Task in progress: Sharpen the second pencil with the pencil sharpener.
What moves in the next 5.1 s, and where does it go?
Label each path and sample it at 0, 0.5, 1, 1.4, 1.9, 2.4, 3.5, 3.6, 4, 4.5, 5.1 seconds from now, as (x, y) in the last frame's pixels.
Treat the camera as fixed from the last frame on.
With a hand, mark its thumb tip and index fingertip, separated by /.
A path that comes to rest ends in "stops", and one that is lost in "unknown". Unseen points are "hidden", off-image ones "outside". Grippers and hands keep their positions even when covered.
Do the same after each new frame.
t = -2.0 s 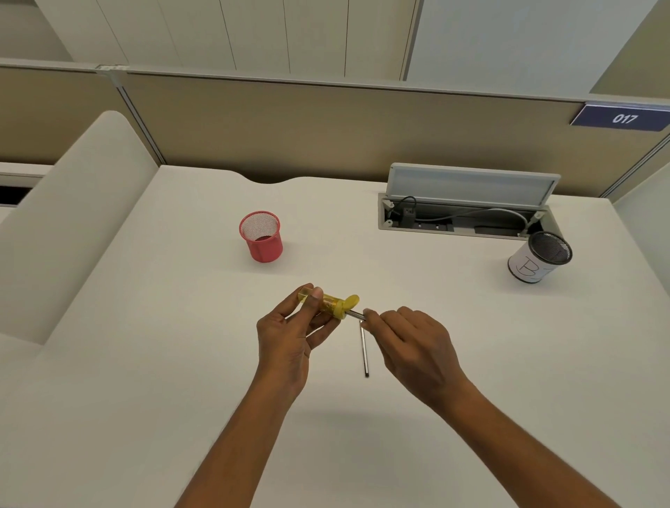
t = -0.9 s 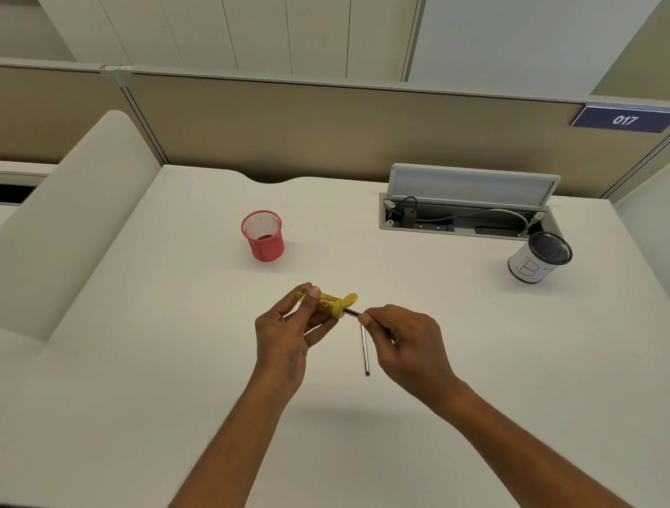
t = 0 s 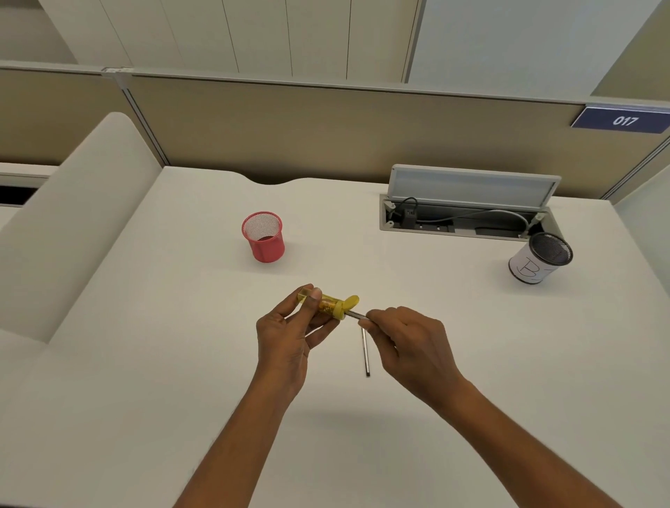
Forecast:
silver and black striped pencil: (368, 320) (370, 324) (367, 321) (371, 329) (372, 326) (373, 333) (393, 321) (395, 319) (395, 318) (388, 330) (381, 340)
right hand: (367, 316)/(373, 325) (355, 317)/(356, 320) (369, 314)/(370, 327) (363, 309)/(361, 333) (369, 320)/(371, 327) (366, 314)/(368, 348) (394, 309)/(391, 338) (398, 309)/(392, 335) (397, 321)/(384, 326) (387, 331)/(385, 330) (380, 346)/(379, 348)

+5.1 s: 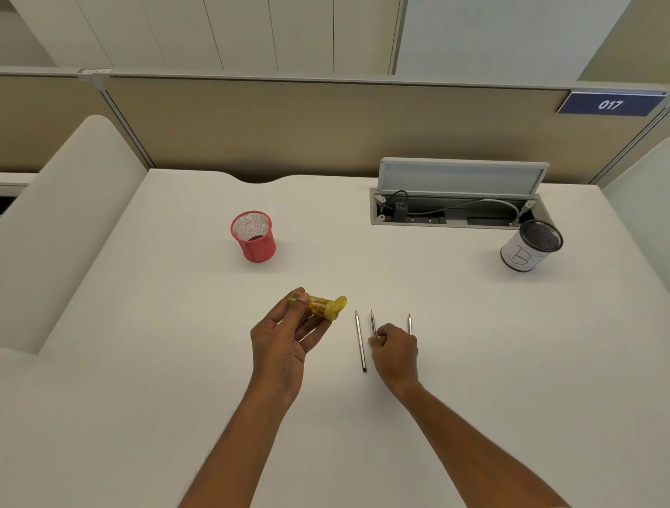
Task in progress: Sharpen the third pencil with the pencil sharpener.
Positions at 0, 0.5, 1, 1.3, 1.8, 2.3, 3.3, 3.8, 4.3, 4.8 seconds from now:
yellow translucent pencil sharpener: (317, 306) (320, 308) (328, 307) (331, 309) (331, 310) (329, 307) (324, 302) (316, 302) (315, 299) (311, 298)
yellow sharpener cap: (333, 309) (336, 312) (344, 310) (347, 313) (346, 314) (345, 310) (343, 307) (333, 308) (332, 305) (327, 304)
silver and black striped pencil: (410, 331) (410, 331) (410, 331) (418, 340) (419, 324) (453, 347) (380, 345) (358, 356) (353, 347) (336, 344)
left hand: (305, 300)/(309, 292) (308, 301)/(310, 294) (316, 301)/(319, 294) (319, 303)/(323, 297) (320, 304)/(322, 297) (318, 301)/(322, 296) (312, 296)/(310, 286) (307, 295)/(306, 285) (306, 291)/(306, 282) (302, 290)/(301, 281)
right hand: (376, 341)/(375, 343) (371, 339)/(376, 346) (408, 335)/(418, 337) (410, 343)/(414, 351) (409, 332)/(407, 337) (411, 330)/(406, 329) (397, 333)/(386, 309) (361, 317)/(361, 328) (361, 321)/(365, 318) (345, 324)/(352, 309)

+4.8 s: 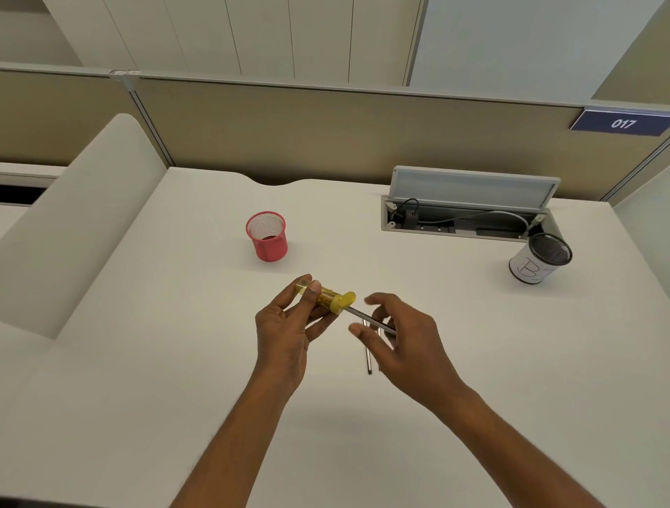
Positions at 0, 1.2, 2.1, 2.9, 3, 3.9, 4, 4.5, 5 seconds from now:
right hand: (357, 323)/(363, 308) (371, 306)/(367, 328) (360, 320)/(367, 306) (358, 314)/(364, 294) (368, 310)/(372, 304) (365, 306)/(366, 328) (366, 307)/(364, 333) (371, 318)/(381, 317) (360, 313)/(362, 311)

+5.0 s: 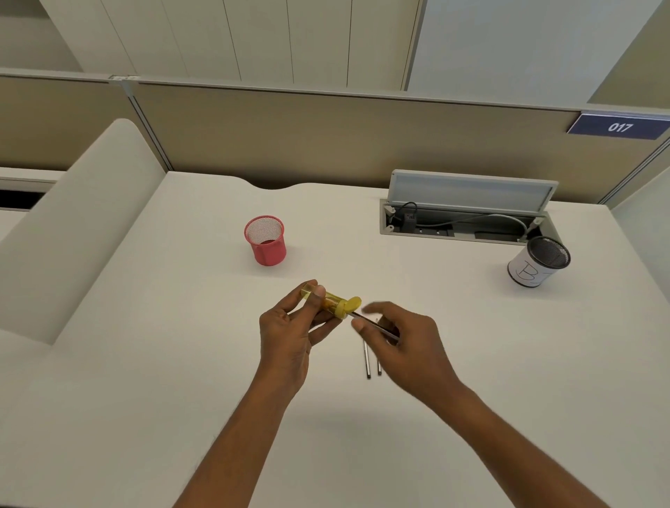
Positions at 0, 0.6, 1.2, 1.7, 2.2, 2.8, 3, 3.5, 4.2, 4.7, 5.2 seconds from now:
right hand: (358, 318)/(360, 316) (365, 313)/(361, 340) (371, 320)/(370, 331) (358, 324)/(367, 310) (376, 317)/(372, 344) (373, 332)/(379, 331) (372, 328)/(384, 347) (374, 323)/(370, 351) (368, 322)/(372, 336) (358, 333)/(369, 312) (373, 328)/(374, 327)

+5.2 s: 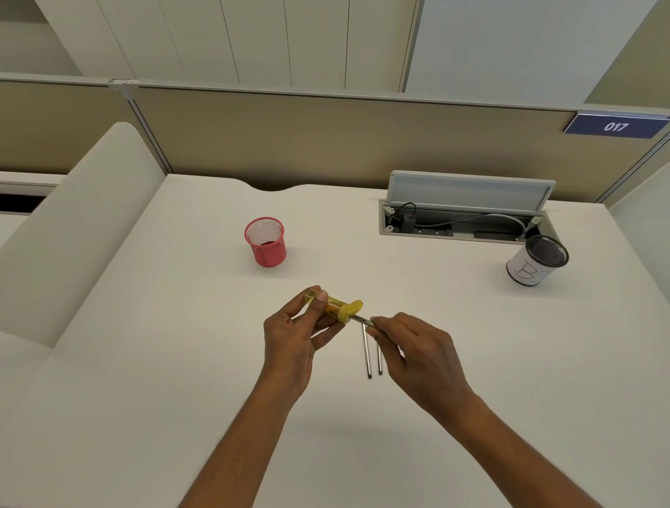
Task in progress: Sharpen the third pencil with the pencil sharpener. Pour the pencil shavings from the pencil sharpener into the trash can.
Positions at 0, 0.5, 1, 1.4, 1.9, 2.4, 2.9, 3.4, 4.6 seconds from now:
yellow translucent pencil sharpener: (331, 306) (331, 304) (322, 297) (326, 298) (332, 300) (335, 303) (338, 308) (335, 306) (338, 293)
yellow sharpener cap: (347, 312) (346, 312) (338, 301) (341, 303) (347, 305) (351, 309) (353, 312) (350, 310) (356, 296)
silver and black striped pencil: (375, 327) (375, 327) (402, 318) (407, 325) (407, 328) (398, 342) (395, 343) (398, 352) (398, 352)
right hand: (374, 326)/(375, 325) (379, 317)/(377, 347) (404, 317)/(391, 334) (405, 330)/(399, 327) (402, 327)/(403, 326) (397, 348)/(395, 347) (396, 352)/(394, 359) (385, 332)/(393, 332) (370, 298)/(364, 292)

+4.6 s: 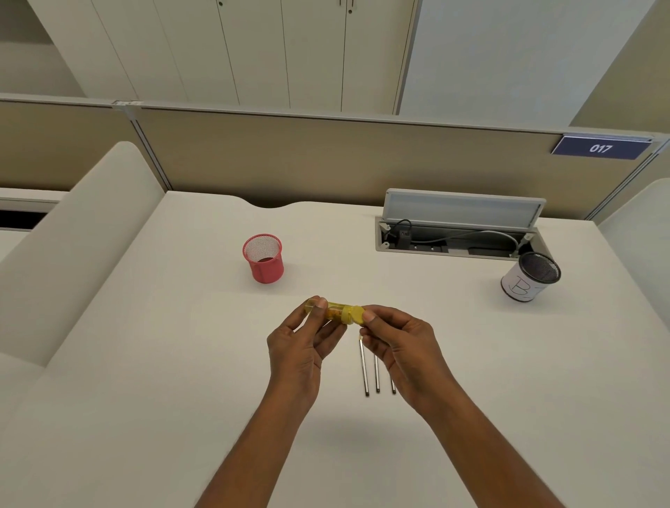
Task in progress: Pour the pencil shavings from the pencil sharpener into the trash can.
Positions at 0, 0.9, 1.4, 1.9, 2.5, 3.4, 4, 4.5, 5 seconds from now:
yellow translucent pencil sharpener: (335, 311) (336, 316) (344, 312) (379, 302) (394, 325) (398, 337) (409, 343) (415, 346) (432, 333)
yellow sharpener cap: (353, 314) (353, 320) (362, 315) (396, 303) (375, 315) (383, 328) (397, 329) (401, 327) (412, 313)
left hand: (324, 305)/(325, 298) (329, 309)/(332, 304) (334, 306)/(335, 299) (355, 305)/(358, 293) (384, 340)/(395, 330) (381, 329)/(385, 327) (401, 327)/(402, 330) (408, 324)/(407, 329) (408, 309)/(413, 311)
right hand: (367, 316)/(361, 309) (362, 323)/(350, 317) (351, 327)/(357, 306) (387, 313)/(395, 293) (377, 328)/(377, 306) (386, 341)/(380, 322) (399, 341)/(389, 332) (403, 336)/(394, 336) (419, 334)/(430, 308)

